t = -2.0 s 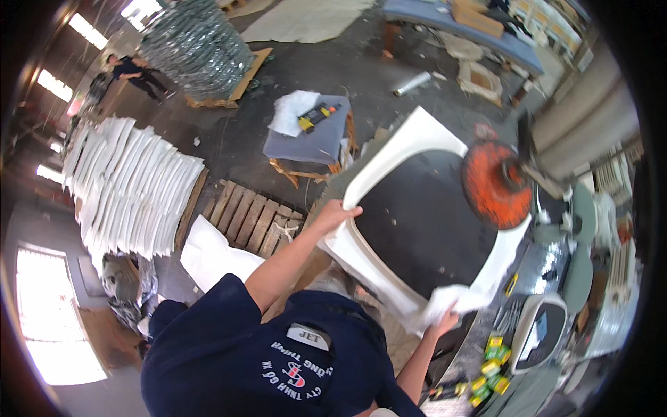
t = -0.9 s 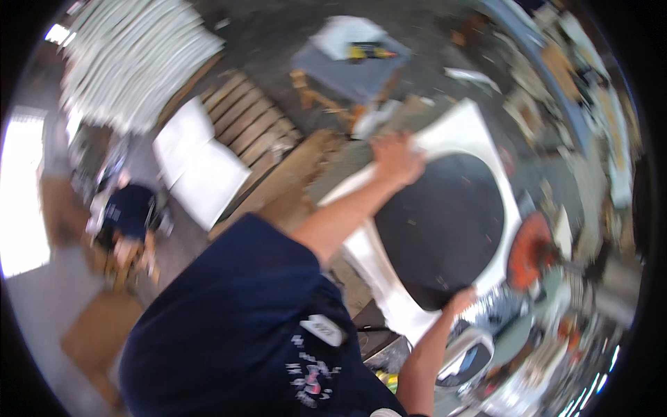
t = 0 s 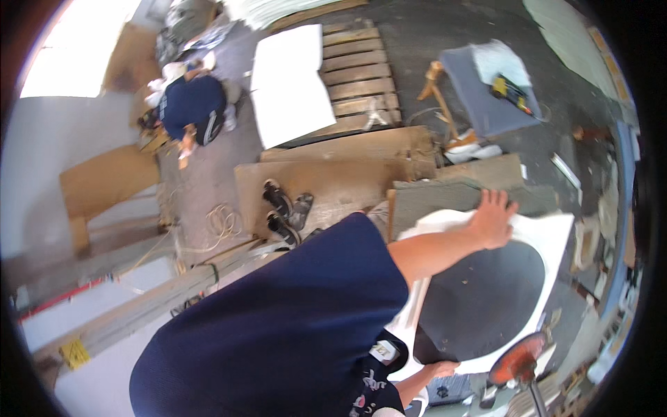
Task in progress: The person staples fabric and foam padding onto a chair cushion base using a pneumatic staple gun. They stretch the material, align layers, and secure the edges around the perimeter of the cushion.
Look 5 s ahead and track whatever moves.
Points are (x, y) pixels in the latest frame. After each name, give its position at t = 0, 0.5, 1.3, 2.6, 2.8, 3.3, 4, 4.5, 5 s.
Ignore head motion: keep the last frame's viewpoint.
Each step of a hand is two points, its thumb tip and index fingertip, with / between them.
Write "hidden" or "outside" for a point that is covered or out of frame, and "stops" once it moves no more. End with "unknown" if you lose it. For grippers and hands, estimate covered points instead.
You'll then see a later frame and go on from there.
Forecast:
black seat base with white foam padding: (482, 300) (477, 297) (470, 287) (470, 298) (469, 298) (468, 298) (467, 295) (471, 296) (474, 292)
left hand: (509, 228)/(512, 201) (500, 216)/(508, 190) (500, 181)/(503, 155) (505, 203)/(506, 174) (504, 204)/(505, 174) (502, 203)/(504, 174) (497, 212)/(511, 185) (492, 232)/(511, 204) (456, 268)/(481, 265)
right hand: (463, 361)/(451, 361) (450, 362)/(443, 369) (455, 355)/(448, 363) (453, 359)/(447, 368) (455, 359)/(449, 368) (458, 358)/(451, 367) (456, 353)/(452, 366) (449, 347)/(447, 364) (441, 321)/(455, 334)

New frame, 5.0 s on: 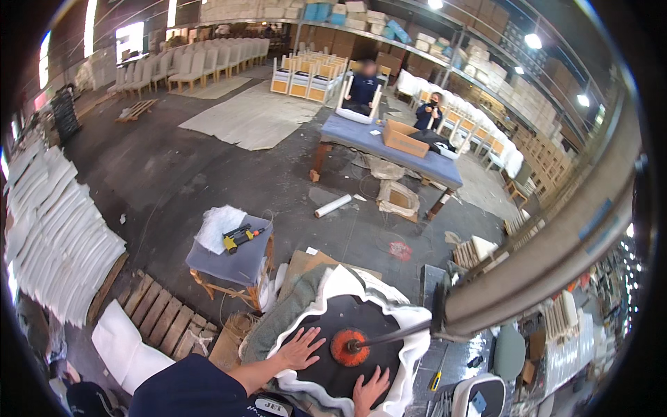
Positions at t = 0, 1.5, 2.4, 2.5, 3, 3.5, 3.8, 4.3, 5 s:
black seat base with white foam padding: (346, 349) (351, 351) (381, 366) (369, 362) (356, 346) (349, 342) (343, 343) (346, 349) (346, 349)
grey-green upholstery fabric: (283, 315) (283, 315) (283, 315) (283, 315) (330, 384) (319, 395) (321, 404) (370, 387) (371, 395)
yellow pneumatic staple gun: outside outside outside outside outside outside outside outside (399, 411)
left hand: (318, 358)/(324, 339) (373, 416)/(372, 395) outside outside (363, 400)/(361, 399) (351, 396)/(355, 398) (346, 397)/(347, 401) (381, 405)/(371, 397) (370, 400)/(356, 398)
right hand: (363, 378)/(380, 368) outside outside outside outside outside/(382, 415) outside/(378, 413) outside/(374, 408) outside/(381, 403)

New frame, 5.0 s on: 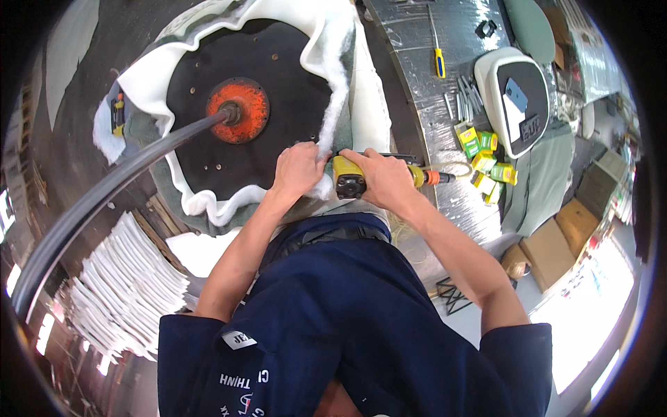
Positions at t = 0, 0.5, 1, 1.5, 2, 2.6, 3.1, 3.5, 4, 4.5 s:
grey-green upholstery fabric: (342, 130) (343, 121) (338, 96) (332, 88) (337, 109) (341, 109) (353, 106) (360, 102) (320, 152) (329, 122)
yellow pneumatic staple gun: (367, 173) (369, 157) (363, 134) (356, 122) (375, 177) (368, 175) (359, 147) (361, 143) (353, 124) (381, 108)
left hand: (330, 154)/(312, 160) (332, 152)/(323, 160) (332, 144)/(324, 142) (341, 154)/(311, 127) (339, 140)/(295, 119) (317, 131)/(324, 109) (327, 123)/(341, 108) (338, 108)/(354, 97) (351, 95)/(353, 80) (325, 31)/(315, 8)
right hand: (361, 190)/(346, 154) (376, 170)/(344, 139) (376, 139)/(336, 128) (366, 127)/(340, 99) (361, 184)/(382, 146) (352, 185)/(366, 146) (347, 166)/(361, 132) (348, 160)/(358, 146) (346, 140)/(352, 112) (348, 72)/(353, 73)

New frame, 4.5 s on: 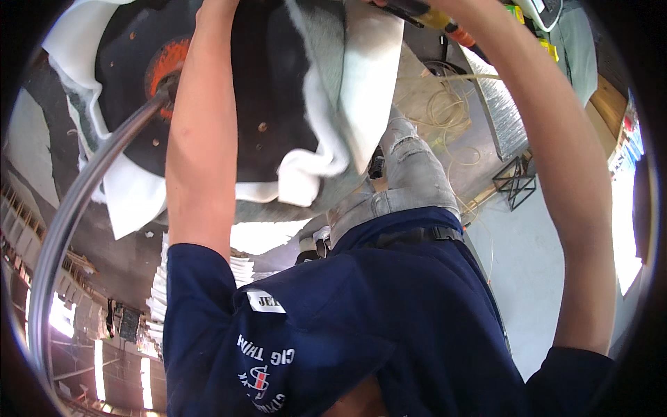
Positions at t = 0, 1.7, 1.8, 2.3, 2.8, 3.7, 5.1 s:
black seat base with white foam padding: (193, 83) (198, 85) (199, 87) (212, 88) stops
grey-green upholstery fabric: (325, 52) (316, 117) (318, 115) (331, 111) (329, 132) (320, 137) (330, 96)
yellow pneumatic staple gun: (422, 15) (361, 205) (355, 201) (343, 182) (383, 168) (390, 163) (358, 150)
left hand: outside (285, 147)/(295, 152) (285, 146)/(297, 150) (292, 116)/(287, 106) (316, 143)/(299, 127) (312, 218)/(311, 205) (313, 139)/(312, 150)
right hand: outside (352, 219)/(349, 175) (346, 216)/(341, 169) (342, 195)/(332, 146) (387, 181)/(370, 141) (388, 174)/(372, 140) (375, 158)/(329, 131)

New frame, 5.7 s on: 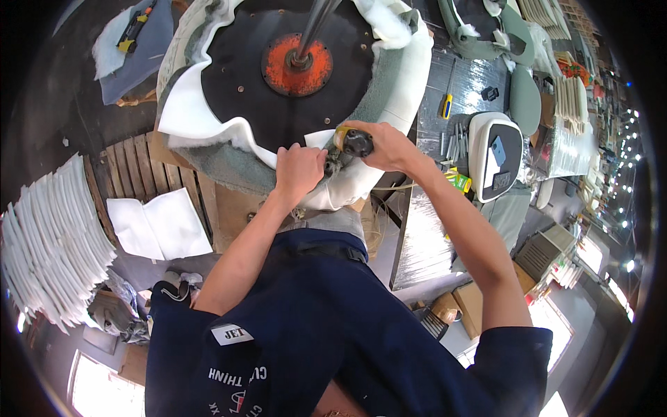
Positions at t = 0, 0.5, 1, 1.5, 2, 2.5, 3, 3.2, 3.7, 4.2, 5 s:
grey-green upholstery fabric: (360, 113) (365, 99) (359, 98) (354, 105) (355, 98) (364, 112) (354, 136) (340, 150) (364, 132) (367, 117) (356, 135)
yellow pneumatic staple gun: (356, 143) (435, 111) (408, 44) (403, 53) (400, 79) (391, 104) (379, 124) (371, 131) (403, 177) (411, 153) (398, 122)
left hand: (325, 150)/(313, 160) (395, 124)/(394, 102) (411, 101)/(393, 70) (405, 115)/(387, 81) (392, 137)/(373, 104) (376, 155)/(358, 122) (313, 171)/(306, 147) (312, 169)/(305, 150) (363, 169)/(356, 140) (370, 105)/(364, 103) (380, 97)/(375, 92)
right hand: (364, 155)/(342, 127) (429, 124)/(428, 123) (403, 54)/(416, 55) (399, 70)/(402, 59) (392, 95)/(393, 83) (385, 123)/(390, 113) (376, 139)/(385, 129) (375, 147)/(387, 135) (389, 173)/(402, 161) (398, 165)/(411, 153) (396, 137)/(412, 123)

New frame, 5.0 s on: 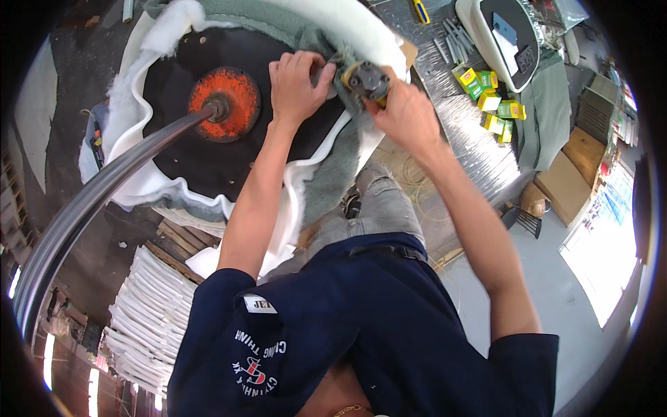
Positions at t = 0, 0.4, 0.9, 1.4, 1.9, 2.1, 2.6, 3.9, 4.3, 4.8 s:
grey-green upholstery fabric: (339, 115) (362, 125) (307, 156) (318, 158) (298, 132) (317, 130) (314, 115) (310, 108) (313, 115) (311, 114)
yellow pneumatic staple gun: (365, 83) (341, 28) (423, 127) (365, 190) (327, 171) (354, 176) (340, 159) (352, 127) (365, 128) (352, 125)
left hand: (330, 69)/(320, 67) (404, 231)/(411, 216) (282, 161)/(273, 153) (301, 155)/(297, 146) (272, 143)/(265, 135) (313, 111)/(287, 98) (295, 139)/(277, 148) stops
right hand: (372, 101)/(381, 74) (356, 29)/(358, 13) (409, 133)/(413, 118) (360, 206)/(370, 163) (330, 187)/(326, 148) (356, 190)/(344, 149) (345, 164)/(333, 139) (359, 140)/(337, 120) (381, 141)/(348, 112) (366, 135)/(337, 112)

